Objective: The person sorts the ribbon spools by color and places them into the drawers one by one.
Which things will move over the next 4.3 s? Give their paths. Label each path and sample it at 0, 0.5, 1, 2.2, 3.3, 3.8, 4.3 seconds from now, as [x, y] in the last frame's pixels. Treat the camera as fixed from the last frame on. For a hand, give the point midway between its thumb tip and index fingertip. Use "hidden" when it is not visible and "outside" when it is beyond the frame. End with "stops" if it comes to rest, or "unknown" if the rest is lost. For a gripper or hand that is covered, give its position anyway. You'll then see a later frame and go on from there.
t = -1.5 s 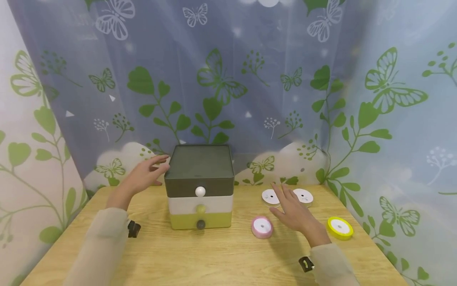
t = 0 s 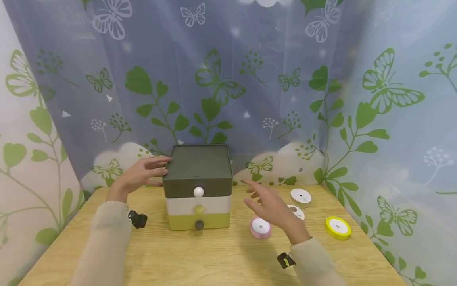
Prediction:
right hand: [243, 187] [222, 191] [209, 191] [198, 191] [198, 195] [198, 197] [197, 200]

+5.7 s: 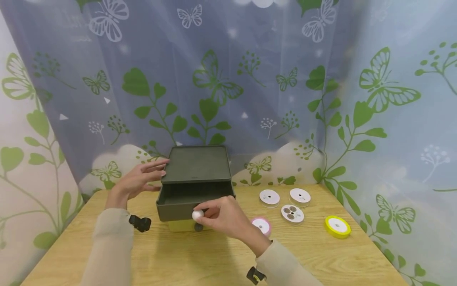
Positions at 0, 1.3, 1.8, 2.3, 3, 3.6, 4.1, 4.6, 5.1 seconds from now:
dark green drawer with white knob: [196, 204] [195, 209] [195, 212] [195, 215] stops
right hand: [196, 212] [196, 220] [196, 224] [195, 231] [193, 236] [193, 236] [205, 232] [251, 198] [270, 195]

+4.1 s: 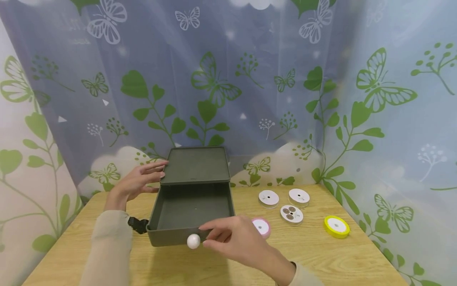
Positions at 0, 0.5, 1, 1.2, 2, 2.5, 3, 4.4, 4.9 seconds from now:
white spool with brown ribbon showing through holes: [291, 214] [291, 214] [291, 214] [291, 214] [291, 214] [290, 214] [290, 214] [282, 209] [279, 206]
right hand: [203, 232] [249, 199] [269, 195] [273, 198] [282, 215] [280, 217] [280, 217] [274, 212] [272, 211]

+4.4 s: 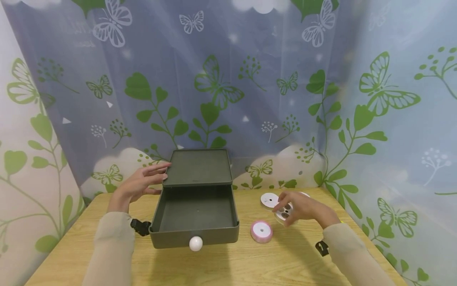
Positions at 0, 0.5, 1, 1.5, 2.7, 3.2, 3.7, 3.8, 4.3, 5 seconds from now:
white spool with brown ribbon showing through holes: [285, 211] [282, 209] [278, 206] [273, 202] [257, 191] [247, 190] [237, 190] [234, 190] [223, 193] [212, 195]
right hand: [276, 215] [275, 214] [270, 212] [266, 209] [251, 199] [242, 197] [233, 199] [231, 199] [219, 200] [206, 201]

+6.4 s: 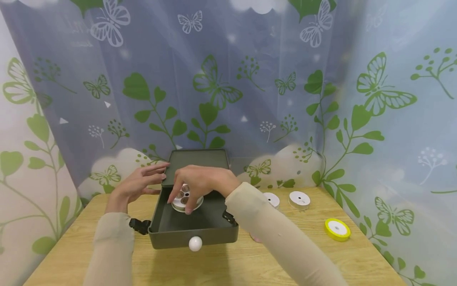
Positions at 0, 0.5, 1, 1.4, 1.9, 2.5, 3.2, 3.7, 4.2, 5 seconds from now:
white spool with brown ribbon showing through holes: [186, 199] [179, 205] [179, 213] [177, 216] stops
right hand: [181, 205] [174, 213] [172, 220] [171, 221] [171, 224] [171, 224] [174, 222] [183, 205] [210, 188] [250, 181]

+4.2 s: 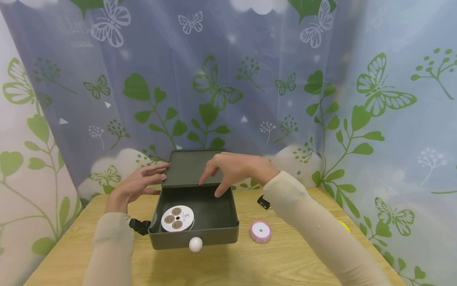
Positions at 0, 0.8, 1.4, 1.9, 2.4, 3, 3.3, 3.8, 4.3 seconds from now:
plain white ribbon spool: [269, 201] [269, 201] [269, 201] [269, 201] [269, 201] [269, 201] [269, 199] [269, 193] [268, 188]
right hand: [210, 188] [250, 181] [260, 195] [261, 201] [261, 204] [262, 201] [263, 199] [265, 196] [264, 192]

